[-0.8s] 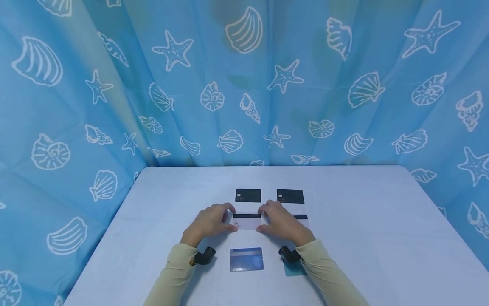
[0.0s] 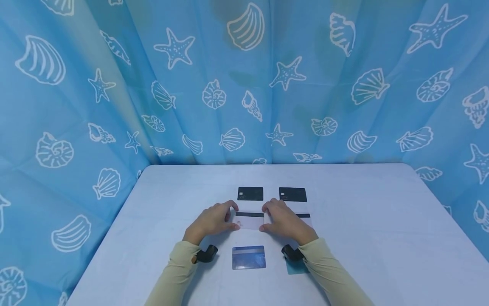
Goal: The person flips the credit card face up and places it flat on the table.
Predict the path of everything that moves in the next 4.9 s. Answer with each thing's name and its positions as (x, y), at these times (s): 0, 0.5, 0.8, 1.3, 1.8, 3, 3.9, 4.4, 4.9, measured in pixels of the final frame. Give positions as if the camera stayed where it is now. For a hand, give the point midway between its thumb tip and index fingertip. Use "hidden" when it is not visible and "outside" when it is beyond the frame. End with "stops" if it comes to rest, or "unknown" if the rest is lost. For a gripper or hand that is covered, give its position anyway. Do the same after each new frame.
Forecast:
left hand: (243, 216) (243, 216) (243, 216) (244, 216) (247, 213) (257, 214) stops

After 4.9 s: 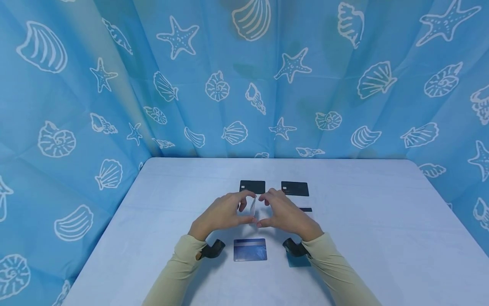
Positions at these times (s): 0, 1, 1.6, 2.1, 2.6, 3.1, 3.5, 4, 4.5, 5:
left hand: (260, 206) (261, 205) (256, 201) (252, 198) (246, 200) (244, 202) (244, 205) (245, 208) stops

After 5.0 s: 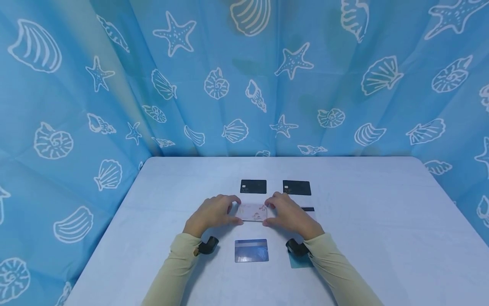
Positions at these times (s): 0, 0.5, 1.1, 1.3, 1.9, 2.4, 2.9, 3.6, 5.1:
pale pink floral credit card: (309, 212) (309, 212) (309, 212) (309, 212) (309, 212) (309, 212) (309, 212) (309, 212) (302, 226)
left hand: (246, 211) (246, 210) (246, 211) (247, 211) (248, 205) (259, 196) (276, 201) (289, 211) (291, 212)
right hand: (266, 212) (266, 212) (266, 212) (267, 212) (273, 197) (291, 188) (311, 194) (313, 210) (313, 214)

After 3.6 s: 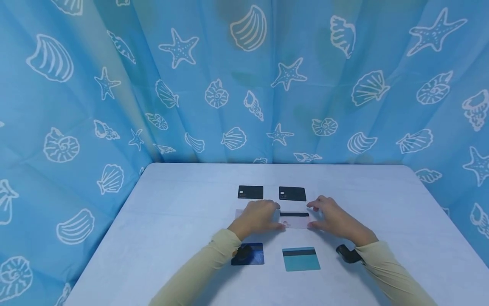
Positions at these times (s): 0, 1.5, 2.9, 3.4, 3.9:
pale pink floral credit card: (295, 220) (293, 221) (300, 215) (301, 211) (298, 208)
left hand: (285, 216) (286, 216) (292, 210) (298, 208) (301, 207)

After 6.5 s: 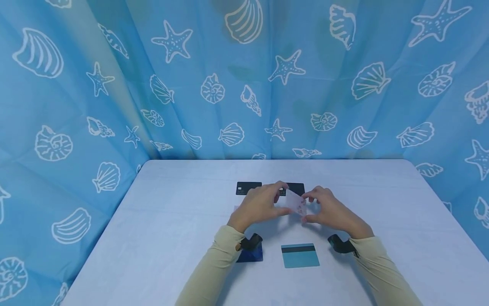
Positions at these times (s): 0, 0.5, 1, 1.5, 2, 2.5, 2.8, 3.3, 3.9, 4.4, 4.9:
pale pink floral credit card: (296, 203) (296, 203) (295, 206) (294, 210) (293, 213) stops
left hand: (292, 198) (288, 200) (286, 203) (285, 207) (285, 211) (284, 212) (285, 212) (285, 212) (285, 208) (284, 200) (268, 207)
right hand: (302, 208) (305, 206) (305, 208) (304, 210) (304, 213) (304, 214) (304, 214) (304, 214) (303, 205) (298, 193) (280, 205)

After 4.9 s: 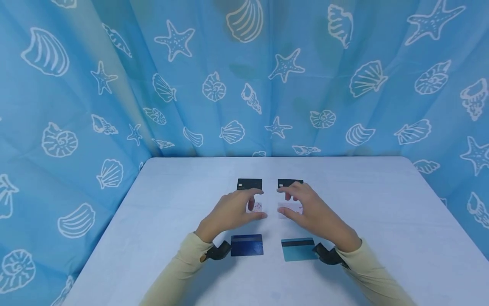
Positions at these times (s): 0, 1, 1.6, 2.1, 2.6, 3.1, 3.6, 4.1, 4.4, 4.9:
left hand: (268, 203) (243, 238) (241, 243) (240, 241) (241, 241) (240, 239) (240, 238) (246, 235) (251, 232) (257, 234)
right hand: (279, 200) (260, 233) (261, 240) (263, 242) (263, 241) (262, 241) (262, 240) (261, 239) stops

